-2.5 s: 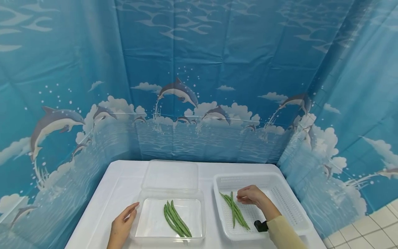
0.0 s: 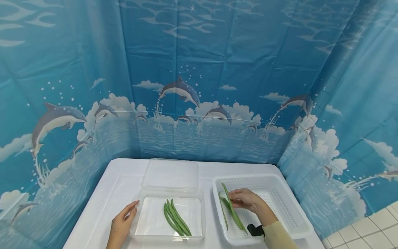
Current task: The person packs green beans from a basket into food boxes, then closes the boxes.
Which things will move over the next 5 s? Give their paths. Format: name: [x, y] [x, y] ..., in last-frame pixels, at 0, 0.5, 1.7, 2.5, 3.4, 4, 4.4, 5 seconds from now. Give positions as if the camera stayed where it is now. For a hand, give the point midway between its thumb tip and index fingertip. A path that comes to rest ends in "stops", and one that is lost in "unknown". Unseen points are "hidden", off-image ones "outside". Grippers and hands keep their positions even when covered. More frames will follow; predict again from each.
green bean: [229, 201] [210, 197] [173, 213] [174, 217] stops
right hand: [233, 197] [213, 189] [179, 210] [181, 212] [190, 195] [215, 186] [230, 186] [240, 199]

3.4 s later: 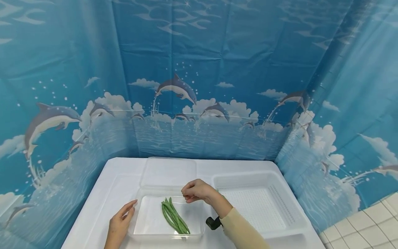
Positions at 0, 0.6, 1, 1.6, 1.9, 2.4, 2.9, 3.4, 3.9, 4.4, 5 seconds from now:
green bean: [232, 210] [232, 210] [232, 210] [232, 210] [232, 210] [232, 210] [231, 211] [229, 213] [225, 204] [207, 199] [187, 207]
right hand: [188, 193] [212, 183] [228, 183] [238, 196] [241, 201] [237, 206] [235, 209] [232, 207] [227, 196] [209, 190] [188, 200]

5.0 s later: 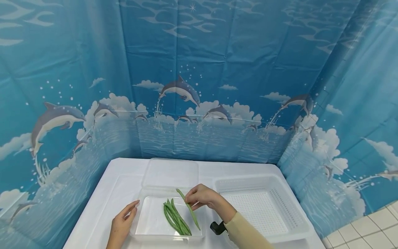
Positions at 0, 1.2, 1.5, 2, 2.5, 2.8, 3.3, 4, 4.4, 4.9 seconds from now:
green bean: [190, 208] [176, 219] stops
right hand: [191, 201] [180, 214] [180, 214] [185, 198] [207, 188] [221, 188] [232, 193] [239, 207] [234, 211] [233, 212]

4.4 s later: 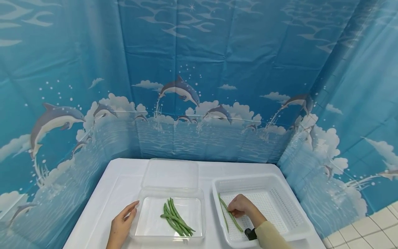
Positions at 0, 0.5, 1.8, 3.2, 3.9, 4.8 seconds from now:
green bean: [231, 214] [229, 216] [211, 199] [179, 211] [178, 214] [180, 216]
right hand: [235, 211] [233, 212] [215, 192] [183, 206] [183, 210] [200, 192]

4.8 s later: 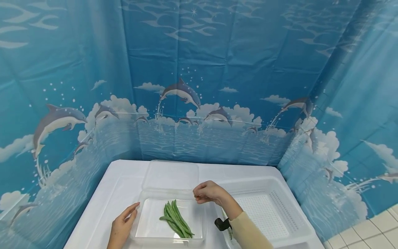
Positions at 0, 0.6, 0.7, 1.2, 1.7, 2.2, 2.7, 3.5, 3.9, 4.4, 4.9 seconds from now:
green bean: [229, 232] [229, 232] [229, 232] [229, 232] [224, 217] [224, 217] [223, 216] [223, 204] [212, 198] [189, 205] [181, 214]
right hand: [200, 194] [232, 199] [234, 202] [233, 213] [229, 214] [228, 213] [227, 213] [225, 199] [215, 192] [193, 198] [186, 212]

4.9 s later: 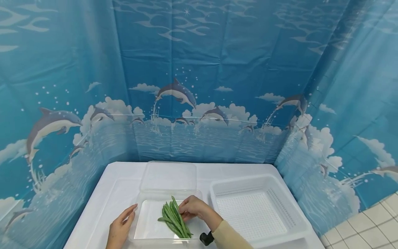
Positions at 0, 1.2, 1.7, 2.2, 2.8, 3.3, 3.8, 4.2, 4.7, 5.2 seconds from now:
clear plastic food box lid: [168, 178] [168, 178] [168, 178] [168, 178] [169, 178] [167, 173] [168, 165] [169, 171] [169, 169] [171, 173]
left hand: [142, 207] [142, 207] [132, 186] [135, 180] [144, 183] [142, 177] [141, 168] [142, 174] [136, 167] [152, 171]
right hand: [184, 212] [186, 210] [198, 176] [203, 175] [202, 177] [203, 172] [206, 166] [209, 170] [212, 165] [204, 164]

